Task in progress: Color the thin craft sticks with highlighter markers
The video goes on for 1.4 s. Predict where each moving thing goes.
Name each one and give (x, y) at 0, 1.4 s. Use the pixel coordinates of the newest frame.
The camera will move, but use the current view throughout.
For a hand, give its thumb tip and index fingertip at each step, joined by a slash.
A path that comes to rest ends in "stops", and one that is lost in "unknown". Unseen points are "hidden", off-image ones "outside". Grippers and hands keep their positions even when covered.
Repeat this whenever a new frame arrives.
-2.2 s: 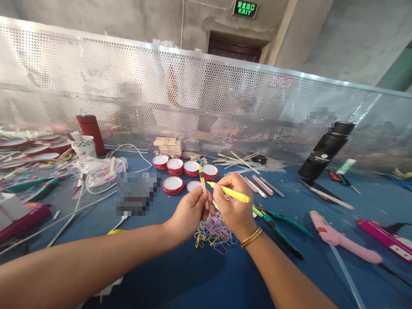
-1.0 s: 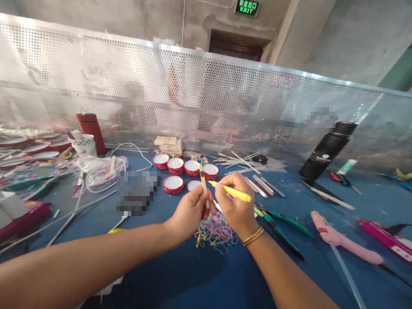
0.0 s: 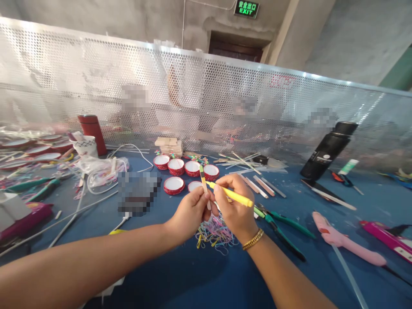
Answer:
yellow highlighter marker: (230, 194) (233, 183)
right hand: (218, 185)/(217, 188) (221, 175)/(223, 186)

